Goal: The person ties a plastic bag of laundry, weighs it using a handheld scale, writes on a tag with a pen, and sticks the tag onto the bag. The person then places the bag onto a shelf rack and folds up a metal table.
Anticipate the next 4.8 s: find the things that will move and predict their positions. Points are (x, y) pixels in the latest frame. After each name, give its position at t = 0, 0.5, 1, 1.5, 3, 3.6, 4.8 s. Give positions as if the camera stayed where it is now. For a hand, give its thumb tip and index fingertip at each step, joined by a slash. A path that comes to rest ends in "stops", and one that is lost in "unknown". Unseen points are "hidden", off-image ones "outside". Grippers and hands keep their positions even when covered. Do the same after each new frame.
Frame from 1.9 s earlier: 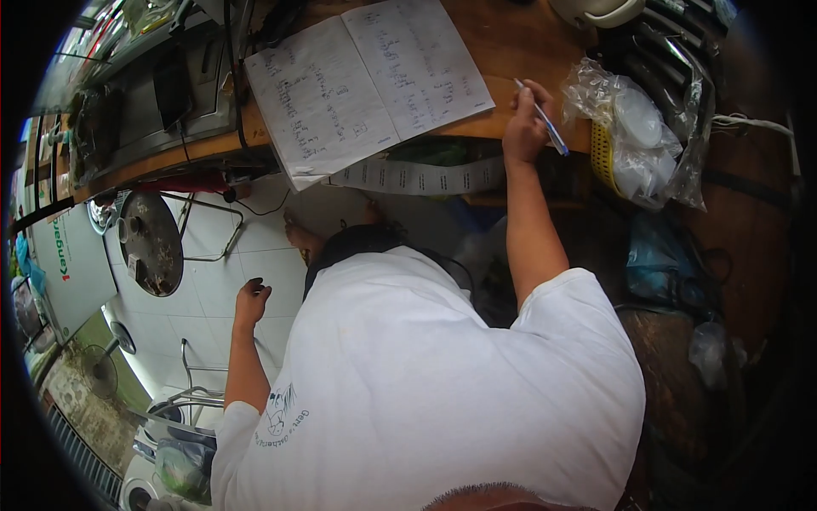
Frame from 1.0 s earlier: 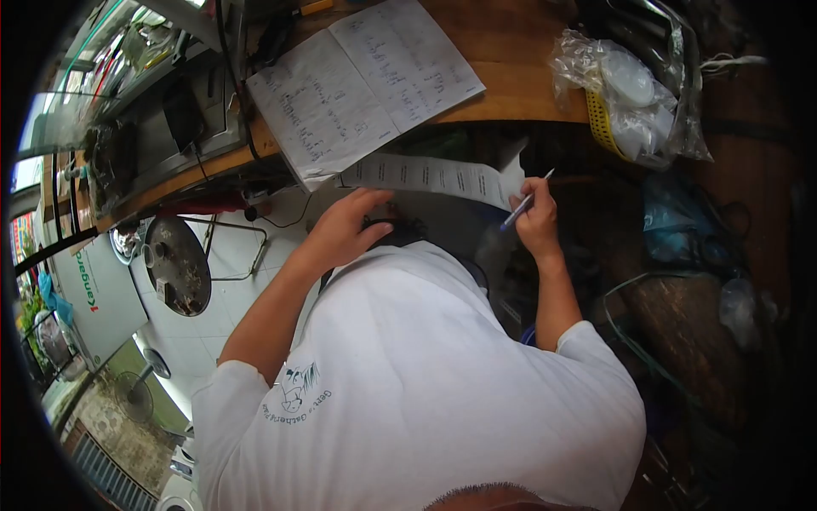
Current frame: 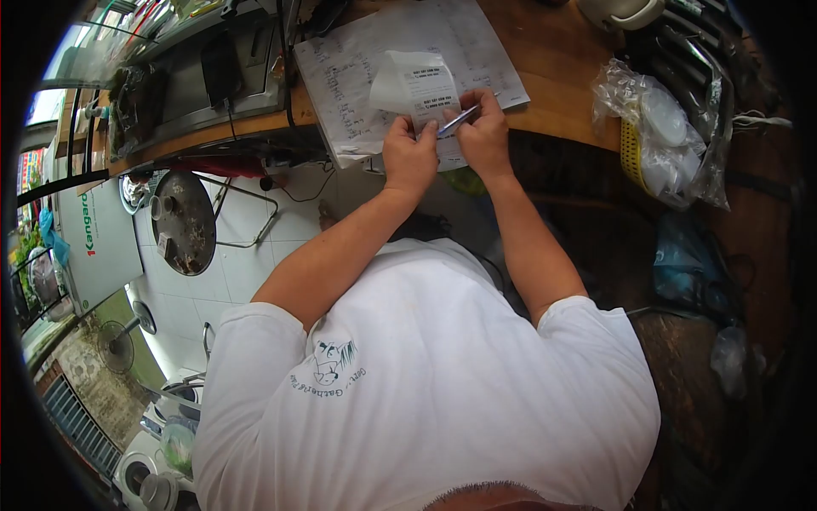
blue and white pen: (460, 119) (498, 96) (499, 86) (497, 90) (500, 93) (500, 92) (495, 101)
strip of white printed labels: (421, 96) (453, 87) (450, 91) stops
left hand: (434, 124)/(424, 122) (450, 122)/(456, 95) stops
right hand: (450, 105)/(468, 96) (490, 99)/(496, 83) (467, 75)/(467, 72) (466, 80)/(467, 76) (471, 78)/(472, 75) (474, 77)/(473, 75) (467, 85)/(469, 83)

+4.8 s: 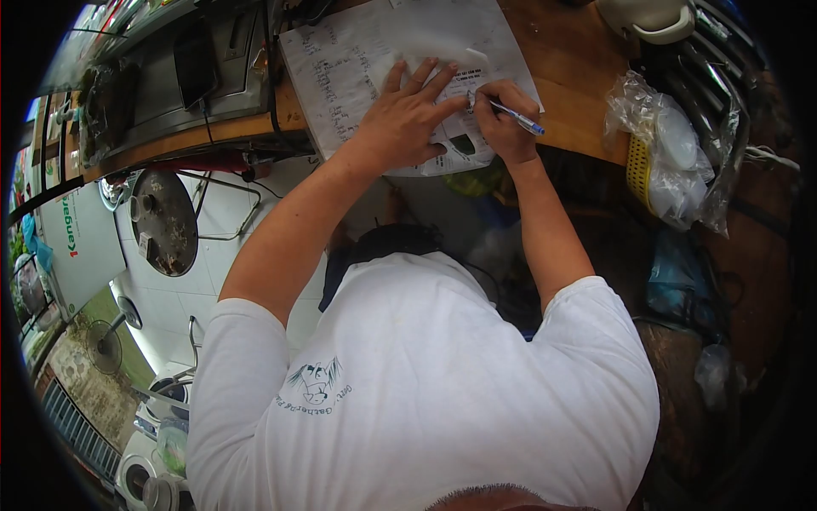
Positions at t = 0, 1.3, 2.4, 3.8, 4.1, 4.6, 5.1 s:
blue and white pen: (511, 114) (520, 133) (510, 232) (442, 64) (442, 64) hidden hidden
strip of white printed labels: (460, 96) (464, 112) (449, 162) (394, 192) hidden hidden hidden
single white sticker tag: hidden hidden (506, 217) (225, 390) (208, 414) (206, 451) (222, 482)
left hand: (436, 146)/(466, 101) (463, 119)/(463, 102) (475, 214)/(488, 213) (235, 385)/(232, 386) (220, 407)/(217, 411) (215, 453)/(215, 455) (232, 478)/(234, 482)
right hand: (483, 94)/(485, 93) (498, 118)/(516, 104) (494, 212)/(519, 210) (460, 50)/(433, 18) (201, 338)/(211, 335) (201, 433)/(202, 431) (218, 470)/(218, 468)

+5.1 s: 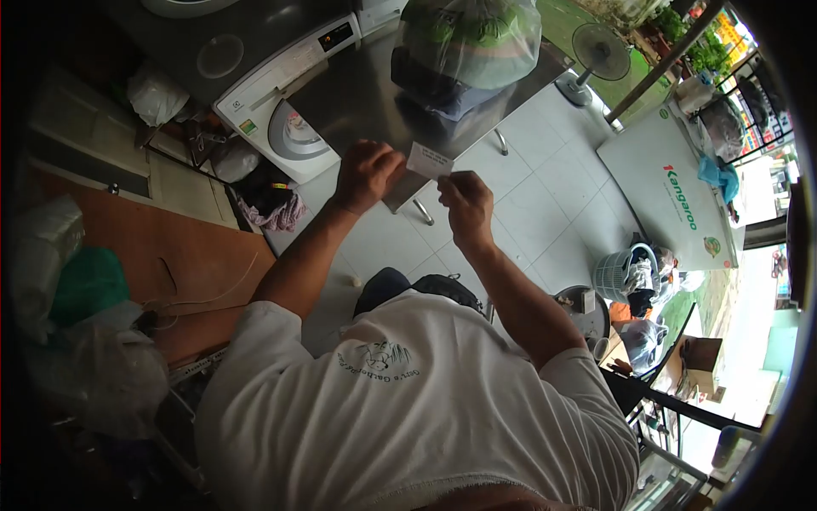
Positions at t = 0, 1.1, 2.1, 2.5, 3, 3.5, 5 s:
single white sticker tag: (429, 161) (414, 50) (416, 41) (423, 39) hidden hidden hidden
clear plastic bag of green and dark laundry: (465, 57) (449, 37) (445, 21) (456, 16) (509, 33) (540, 47) hidden
left hand: (405, 165)/(398, 162) (401, 55)/(398, 49) (408, 52)/(406, 36) outside (525, 2)/outside (555, 20)/(550, 7) unknown
right hand: (443, 179)/(444, 181) (425, 63)/(427, 68) (432, 56)/(433, 46) (479, 194)/(489, 192) (536, 273)/(540, 274) (605, 205)/(603, 205) unknown

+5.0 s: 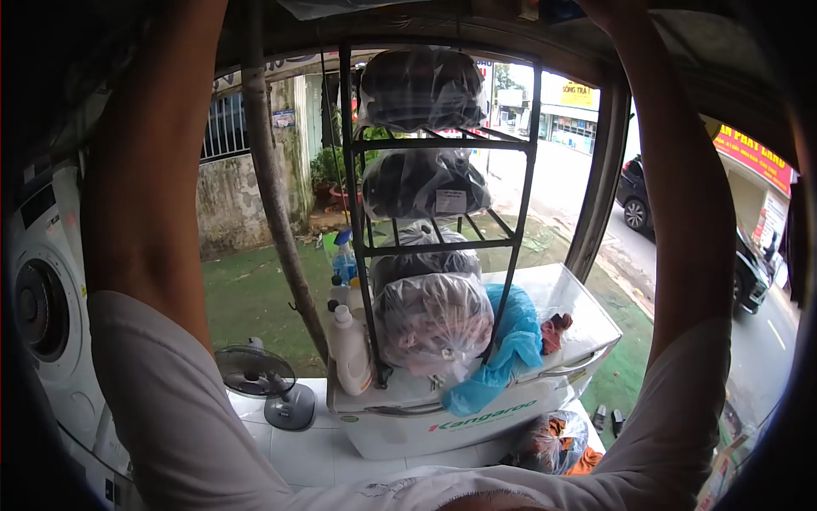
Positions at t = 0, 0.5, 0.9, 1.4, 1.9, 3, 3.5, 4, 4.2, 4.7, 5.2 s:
clear plastic bag of green and dark laundry: hidden hidden hidden (446, 40) (432, 15) hidden hidden hidden hidden hidden hidden

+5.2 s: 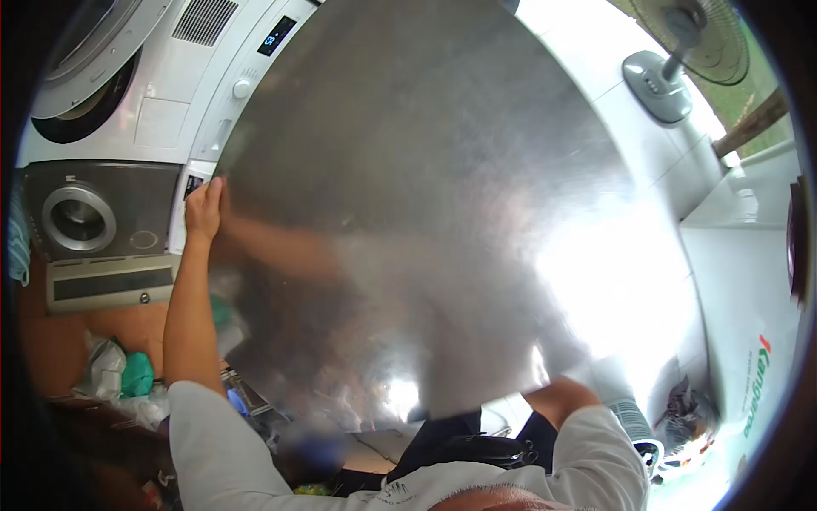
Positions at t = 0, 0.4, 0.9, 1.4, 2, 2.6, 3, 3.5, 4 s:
folding stainless steel table: (428, 224) (337, 187) (244, 261) outside hidden hidden hidden hidden hidden
left hand: (217, 179)/(220, 190) (218, 270)/(199, 269) (214, 377)/(194, 357) (247, 229)/(213, 178) (551, 6)/(545, 18) (488, 6)/(474, 15) outside unknown
right hand: (502, 321)/(513, 303) (536, 314)/(559, 261) (268, 236)/(238, 187) outside unknown

